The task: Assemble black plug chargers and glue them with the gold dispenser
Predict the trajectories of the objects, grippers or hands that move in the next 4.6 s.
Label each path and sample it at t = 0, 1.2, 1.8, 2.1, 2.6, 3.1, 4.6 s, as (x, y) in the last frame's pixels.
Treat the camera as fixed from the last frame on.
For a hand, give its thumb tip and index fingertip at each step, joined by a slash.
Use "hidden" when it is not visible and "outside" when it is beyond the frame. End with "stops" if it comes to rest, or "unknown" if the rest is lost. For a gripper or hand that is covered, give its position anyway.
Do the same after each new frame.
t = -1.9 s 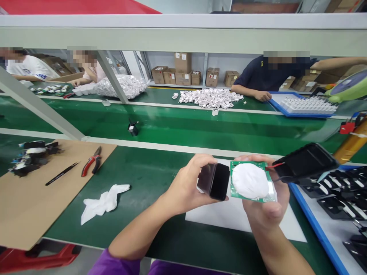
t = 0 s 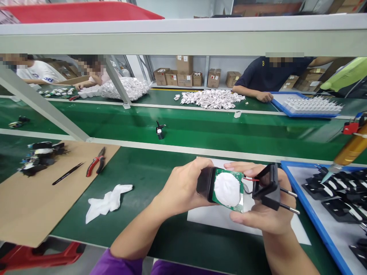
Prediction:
black charger housing: (206, 184) (176, 206) (187, 202) (214, 204) (222, 199) (212, 201) (209, 201)
green circuit board with wired black plug cap: (231, 190) (186, 205) (199, 199) (229, 199) (237, 195) (228, 200) (220, 204)
black plug charger: (160, 131) (160, 131) (160, 131) (187, 134) (188, 155) (188, 166) (188, 166)
left hand: (217, 195)/(214, 169) (192, 222)/(183, 190) (199, 220)/(192, 174) (194, 145)/(184, 128) (192, 163)/(187, 138) (215, 226)/(215, 176) (215, 218)/(218, 189)
right hand: (229, 220)/(252, 176) (206, 231)/(198, 176) (197, 219)/(197, 186) (226, 216)/(227, 184) (233, 209)/(237, 180) (222, 217)/(230, 183) (224, 218)/(233, 196)

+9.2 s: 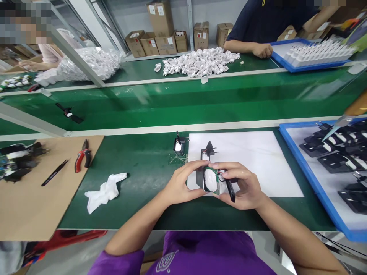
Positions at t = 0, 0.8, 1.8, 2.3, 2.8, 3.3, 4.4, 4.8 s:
green circuit board with wired black plug cap: (212, 180) (212, 180) (212, 181) (212, 181) (212, 181) (212, 181) (211, 172) (210, 174)
left hand: (206, 189)/(209, 163) (208, 189)/(209, 163) (207, 190)/(209, 165) (208, 191)/(209, 164) (208, 191)/(210, 164) (207, 190)/(210, 165) (207, 182)/(207, 161) (206, 183)/(210, 162)
right hand: (216, 195)/(223, 178) (217, 195)/(223, 178) (217, 196)/(223, 181) (217, 196)/(224, 180) (216, 196)/(222, 182) (217, 195)/(222, 182) (210, 187)/(213, 148) (207, 180)/(209, 151)

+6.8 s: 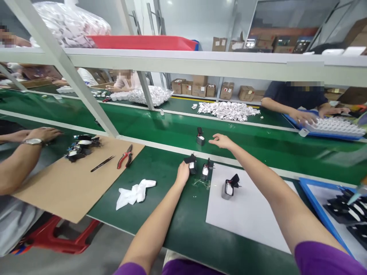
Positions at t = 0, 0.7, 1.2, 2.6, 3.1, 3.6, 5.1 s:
black charger housing: (192, 167) (198, 170) (217, 201) (221, 184) stops
green circuit board with wired black plug cap: (192, 163) (198, 168) (219, 199) (222, 181) stops
black plug charger: (201, 137) (254, 173) (257, 203) (258, 194) (256, 205) (258, 212) (285, 217)
left hand: (189, 160)/(197, 161) (201, 177)/(196, 155) (220, 210)/(220, 177) (259, 208)/(265, 185) (246, 214)/(261, 193) (260, 221)/(258, 204) (287, 226)/(273, 214)
right hand: (211, 137)/(212, 135) (251, 177)/(254, 175) unknown

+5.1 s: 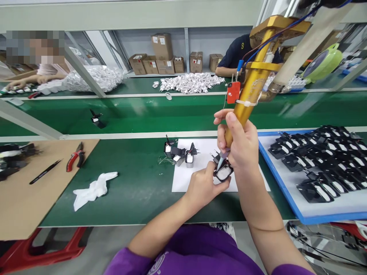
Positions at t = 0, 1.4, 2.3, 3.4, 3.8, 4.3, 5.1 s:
black plug charger: (190, 157) (190, 157) (190, 157) (191, 170) (195, 175) (202, 176) (214, 172)
black plug charger: (223, 171) (203, 173) (218, 165) stops
left hand: (227, 178)/(217, 172) (211, 176)/(208, 167) (221, 174)/(215, 163) (192, 180)/(196, 166) (201, 181)/(197, 173) (208, 183)/(203, 171) (220, 179)/(213, 169)
right hand: (228, 112)/(217, 117) (243, 107)/(229, 109) (241, 107)/(230, 109) (239, 109)/(228, 108) (229, 112)/(215, 115) (227, 115)/(218, 129) (224, 113)/(211, 124)

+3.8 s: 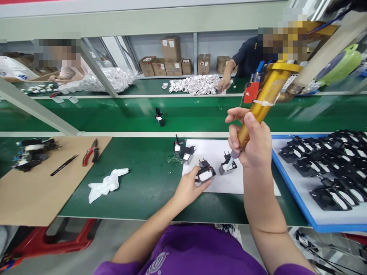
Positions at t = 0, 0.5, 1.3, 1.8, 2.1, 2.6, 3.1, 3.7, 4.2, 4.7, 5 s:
black plug charger: (205, 174) (213, 175) (226, 172) (218, 170) (205, 168) (221, 156) stops
black plug charger: (160, 118) (160, 118) (160, 118) (160, 118) (160, 118) (160, 118) (205, 111) (210, 158) (199, 173) (216, 174) (225, 171)
left hand: (210, 180)/(206, 172) (219, 182)/(213, 171) (230, 178)/(223, 169) (222, 177)/(217, 164) (210, 174)/(205, 165) (216, 162)/(218, 152) (207, 121)/(196, 105) (204, 172)/(205, 142) (200, 184)/(206, 166) (217, 183)/(213, 171) (224, 180)/(220, 168)
right hand: (247, 112)/(231, 114) (246, 113)/(233, 128) (244, 112)/(228, 123) (256, 110)/(231, 112) (262, 109)/(240, 110) (260, 105)/(242, 107) (257, 104)/(242, 106) (253, 108)/(241, 108) (252, 109)/(241, 110) (253, 114)/(235, 117) (254, 113)/(236, 123)

